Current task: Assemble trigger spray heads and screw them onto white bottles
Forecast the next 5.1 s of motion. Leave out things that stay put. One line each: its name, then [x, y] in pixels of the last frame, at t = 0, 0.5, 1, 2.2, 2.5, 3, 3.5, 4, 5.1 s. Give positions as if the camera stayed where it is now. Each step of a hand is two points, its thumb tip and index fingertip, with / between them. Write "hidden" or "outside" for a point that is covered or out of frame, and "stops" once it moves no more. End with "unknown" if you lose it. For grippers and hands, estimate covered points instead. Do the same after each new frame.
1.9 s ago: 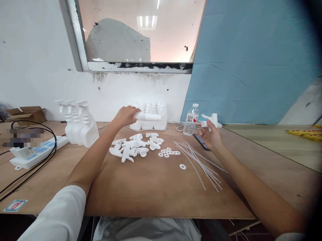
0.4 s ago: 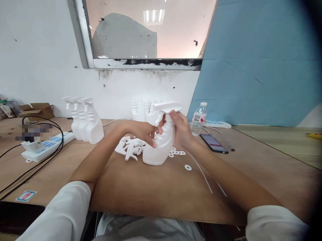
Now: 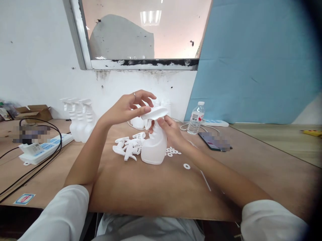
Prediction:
left hand: [151, 110]/[155, 102] [153, 110]/[155, 105] [154, 107]/[159, 103] [154, 109]/[159, 106] [153, 109]/[158, 107] [152, 110]/[158, 107] [153, 110]/[158, 108] [147, 100]/[148, 98] [151, 108]/[150, 110]
right hand: [159, 117]/[154, 120] [163, 114]/[153, 118] [163, 116]/[152, 117] [156, 120]/[154, 118] [157, 119]/[155, 117] [155, 120]/[155, 120] [157, 121]/[155, 120] [151, 130]/[149, 118] [152, 133]/[146, 123]

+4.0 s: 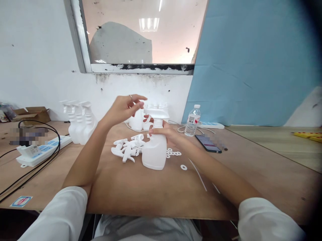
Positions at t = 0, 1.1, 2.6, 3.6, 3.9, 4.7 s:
white plastic bottle: [155, 150] [155, 152] [96, 133] [98, 131] stops
white trigger spray head: [158, 114] [158, 116] [88, 106] [92, 105] stops
left hand: [145, 104]/[147, 102] [149, 111]/[148, 113] [88, 109]/[85, 110] [92, 109]/[89, 111] [93, 108]/[89, 110] [145, 150]/[148, 143]
right hand: [149, 132]/[147, 120] [149, 135]/[144, 126] [189, 148]/[175, 140] [188, 147]/[178, 141] [188, 147]/[177, 141] [190, 176]/[186, 166]

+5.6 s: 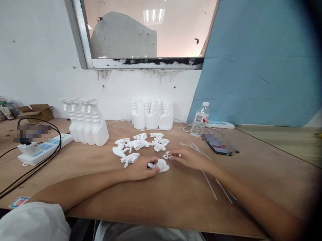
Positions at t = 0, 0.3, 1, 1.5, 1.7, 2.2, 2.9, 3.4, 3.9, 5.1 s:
thin white dip tube: hidden hidden hidden hidden hidden hidden hidden [208, 150] [203, 143] [182, 137]
left hand: [159, 170]/[163, 164] [159, 170]/[163, 164] [160, 174]/[159, 166] [160, 176]/[157, 169] [160, 177]/[158, 170] [159, 176]/[157, 168] [160, 176]/[158, 163] [160, 176]/[160, 163] stops
right hand: [170, 158]/[171, 162] [168, 161]/[159, 161] [164, 170]/[162, 167] [163, 172]/[161, 170] [163, 171]/[162, 171] [164, 171]/[161, 169] [171, 154]/[164, 151] [196, 150]/[207, 154] [197, 141]/[202, 145] [181, 141]/[178, 140]

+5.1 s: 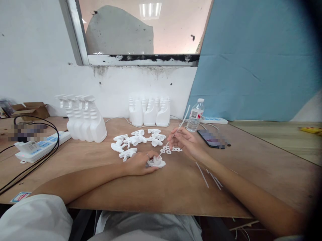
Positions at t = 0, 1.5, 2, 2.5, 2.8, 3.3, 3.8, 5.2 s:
white trigger spray head: [157, 162] [157, 162] [156, 162] [156, 162] [158, 157] [172, 142] [187, 78] [233, 59]
thin white dip tube: [177, 131] [173, 129] [168, 128] [162, 127] hidden hidden hidden [182, 89]
left hand: [157, 169]/[158, 158] [156, 169]/[158, 159] [157, 168]/[153, 158] [157, 168]/[154, 157] [160, 158]/[151, 147] [142, 105]/[137, 101] [141, 112]/[136, 107] [139, 119]/[141, 109]
right hand: [176, 135]/[174, 134] [159, 155]/[160, 158] [157, 155]/[160, 158] [157, 155]/[159, 159] [168, 154]/[156, 148] [176, 144]/[171, 135] [178, 91]/[180, 82] [215, 71]/[215, 71]

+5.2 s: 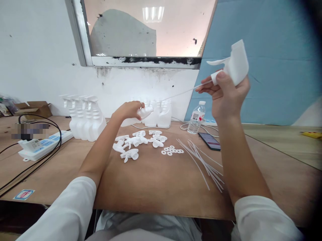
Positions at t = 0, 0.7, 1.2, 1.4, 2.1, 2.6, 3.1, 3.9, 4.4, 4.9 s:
white trigger spray head: [234, 64] [222, 69] [175, 97] [173, 101] [166, 107] [162, 106] [158, 107] stops
white plastic bottle: [139, 115] [138, 116] [152, 133] [154, 138] [160, 141] [158, 141] [154, 141] stops
thin white dip tube: [184, 92] [177, 97] hidden hidden hidden hidden hidden hidden hidden hidden
left hand: [141, 120]/[143, 110] [141, 120]/[143, 111] [161, 131]/[157, 120] [162, 134]/[156, 123] [159, 120]/[161, 111] [159, 105]/[160, 104] [156, 106]/[156, 106] [155, 106]/[153, 107] stops
right hand: [216, 75]/[217, 75] [207, 78]/[208, 79] [171, 107]/[172, 107] [169, 111]/[170, 111] [163, 118]/[164, 115] [157, 116]/[154, 116] [155, 115]/[153, 115] [158, 114]/[151, 118] [153, 117]/[152, 116] [154, 117]/[151, 116]

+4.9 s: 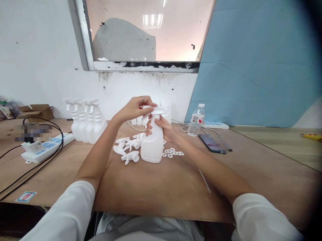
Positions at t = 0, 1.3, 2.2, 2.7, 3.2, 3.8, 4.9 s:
white trigger spray head: [157, 110] [157, 111] [157, 110] [158, 112] [157, 113] [121, 94] [102, 104]
white plastic bottle: [152, 144] [153, 143] [153, 144] [154, 146] [154, 147] [127, 128] [107, 130]
left hand: [154, 110]/[151, 110] [154, 110]/[151, 110] [153, 110]/[152, 110] [129, 88]/[129, 89] [149, 103]/[148, 105] [120, 93]/[118, 98] [107, 104]/[103, 105]
right hand: [155, 120]/[151, 118] [155, 117]/[153, 118] [154, 117]/[152, 118] [152, 129]/[147, 123] [151, 129]/[149, 125] [162, 111]/[158, 107] [179, 115]/[176, 122]

